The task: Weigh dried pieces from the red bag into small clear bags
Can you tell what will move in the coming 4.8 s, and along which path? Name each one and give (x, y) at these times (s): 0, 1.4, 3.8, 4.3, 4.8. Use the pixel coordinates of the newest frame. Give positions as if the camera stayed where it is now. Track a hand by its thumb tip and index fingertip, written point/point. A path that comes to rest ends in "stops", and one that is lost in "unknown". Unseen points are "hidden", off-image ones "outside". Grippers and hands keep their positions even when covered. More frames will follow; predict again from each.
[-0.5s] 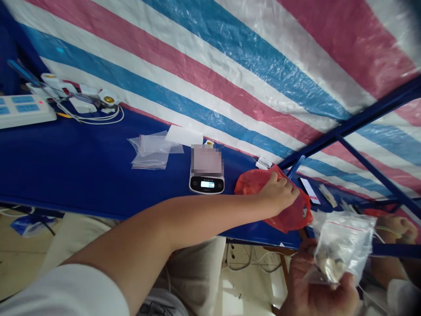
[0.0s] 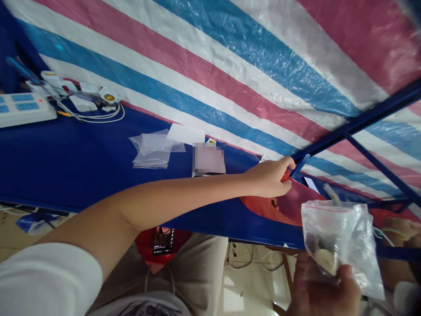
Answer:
red plastic bag: (280, 204) (238, 199) (248, 195) (237, 193) (229, 231)
left hand: (287, 182)/(293, 171) (264, 195)/(270, 183) (264, 175)/(269, 162) (266, 165)/(265, 158) (217, 178)/(230, 181)
right hand: (339, 263)/(340, 241) (260, 201)/(259, 188) unknown

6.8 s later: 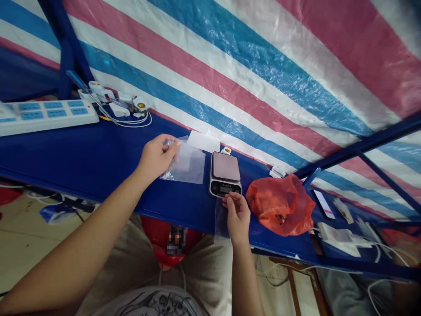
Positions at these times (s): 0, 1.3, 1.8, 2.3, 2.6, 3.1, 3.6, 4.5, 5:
empty clear zip bag: (183, 162) (177, 145) stops
empty clear zip bag: (222, 221) (218, 224) (206, 227) (211, 221) (208, 207) (210, 201) (199, 208) (223, 244) (229, 244)
left hand: (180, 143)/(178, 144) (204, 206)/(210, 201) (198, 205)/(200, 201) (216, 192)/(206, 202) (201, 179)/(200, 193) (202, 179)/(198, 191) (195, 184)/(192, 175) (253, 258)/(261, 253) (242, 265)/(267, 254)
right hand: (229, 197)/(229, 195) (250, 214)/(247, 218) (216, 240)/(212, 245) (228, 218)/(228, 217) (233, 201)/(230, 205) (232, 198)/(231, 200) (224, 202)/(225, 200) (250, 249)/(248, 239) (257, 250)/(259, 249)

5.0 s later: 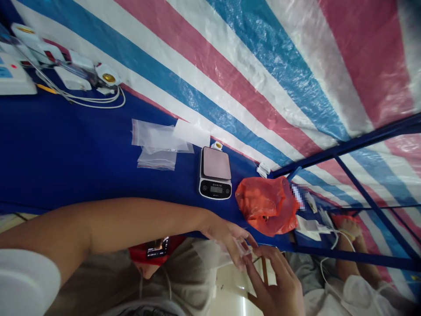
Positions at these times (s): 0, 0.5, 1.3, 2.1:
empty clear zip bag: (220, 252) (218, 251) (212, 258) (210, 257)
left hand: (235, 275)/(256, 256) (233, 277)/(258, 252) (244, 271)/(255, 259) (239, 278)/(249, 269)
right hand: (250, 259)/(252, 257) (245, 248)/(244, 245) (242, 255)/(240, 258) (233, 259)/(226, 240)

